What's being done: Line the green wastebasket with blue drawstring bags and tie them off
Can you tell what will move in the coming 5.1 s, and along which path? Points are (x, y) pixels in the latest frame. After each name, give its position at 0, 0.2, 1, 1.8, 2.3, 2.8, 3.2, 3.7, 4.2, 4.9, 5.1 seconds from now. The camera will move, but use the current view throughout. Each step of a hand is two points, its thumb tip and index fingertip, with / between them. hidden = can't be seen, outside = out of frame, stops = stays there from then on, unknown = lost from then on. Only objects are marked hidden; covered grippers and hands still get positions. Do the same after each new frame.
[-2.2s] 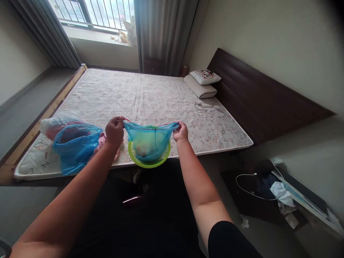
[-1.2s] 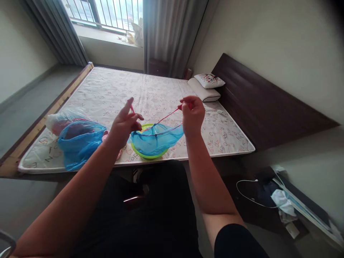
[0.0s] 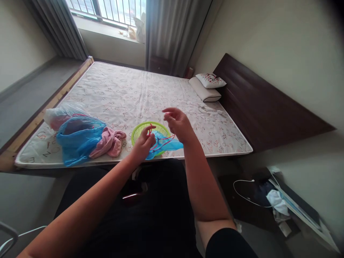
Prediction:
blue drawstring bag: (161, 144) (160, 148) (163, 154) (160, 154) (162, 153) (161, 153) (163, 153) (163, 154) (162, 155) (158, 149) (160, 155)
left hand: (157, 134)/(157, 130) (148, 125)/(154, 137) (163, 145)/(162, 144) (171, 147)/(170, 151) (159, 142)/(155, 151) (150, 135)/(146, 142) (155, 142)/(150, 147) (159, 143)/(156, 150) (154, 136)/(153, 141) (152, 137)/(150, 142) (153, 139)/(150, 144)
right hand: (164, 116)/(163, 113) (152, 133)/(148, 126) (155, 118)/(156, 119) (162, 119)/(164, 120) (166, 130)/(165, 129) (168, 133)/(165, 127) (166, 127)/(165, 127) (157, 135)/(154, 126) (156, 146)/(157, 148) (151, 155)/(150, 156) (157, 144)/(157, 137)

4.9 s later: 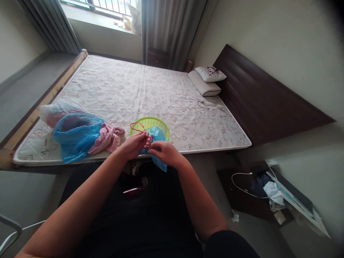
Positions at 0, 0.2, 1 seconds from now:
blue drawstring bag: (156, 143) (159, 149) (153, 152)
left hand: (150, 132)/(148, 137) (151, 133)/(149, 138) (153, 141)/(154, 146)
right hand: (149, 149)/(149, 151) (156, 138)/(156, 131) (150, 129)/(144, 134)

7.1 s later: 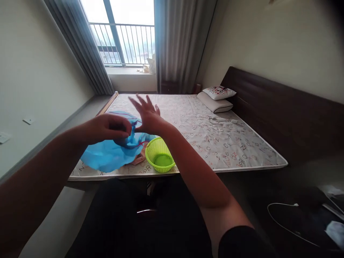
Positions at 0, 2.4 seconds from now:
blue drawstring bag: (110, 149) (163, 145)
left hand: (130, 131)/(126, 130) (141, 144)/(141, 139)
right hand: (135, 129)/(131, 104) (185, 143)/(184, 140)

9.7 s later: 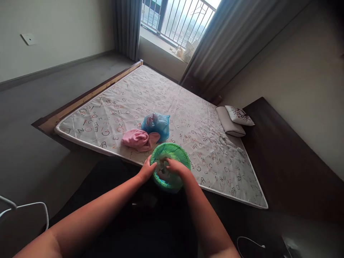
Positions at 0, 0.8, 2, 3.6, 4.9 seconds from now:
blue drawstring bag: (171, 165) (166, 164) (161, 171) (169, 159) (186, 156)
green plastic wastebasket: (170, 168) (190, 176) (183, 203) (225, 205) (225, 205)
translucent white bag with pink contents: (164, 171) (165, 168) (164, 169) (169, 161) hidden
left hand: (157, 163)/(155, 155) (150, 160)/(147, 158) (144, 162)/(139, 161) (151, 145)/(145, 143) (171, 125)/(168, 116)
right hand: (171, 160)/(170, 160) (183, 174)/(182, 171) (181, 179)/(183, 171) (193, 165)/(194, 165) (224, 138)/(224, 134)

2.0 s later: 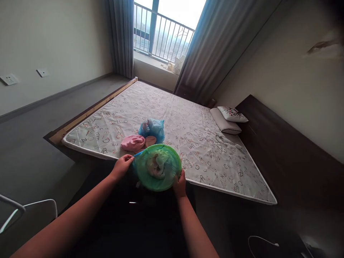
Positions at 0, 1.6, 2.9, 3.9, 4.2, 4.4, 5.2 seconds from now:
blue drawstring bag: (156, 167) (161, 155) (171, 145) (173, 149) (175, 156) (172, 154) (171, 156)
green plastic wastebasket: (159, 169) (181, 159) stops
translucent white bag with pink contents: (158, 166) (162, 157) hidden hidden hidden hidden hidden
left hand: (138, 158)/(134, 159) (143, 142)/(139, 142) (155, 121)/(152, 115) (170, 127)/(165, 111) (179, 144)/(179, 133) (176, 141)/(174, 131) (170, 144)/(168, 127)
right hand: (175, 174)/(177, 167) (184, 158)/(187, 160) (200, 127)/(201, 124) (191, 119)/(190, 115) (199, 116)/(196, 112) (209, 123)/(208, 119) (172, 139)/(171, 139)

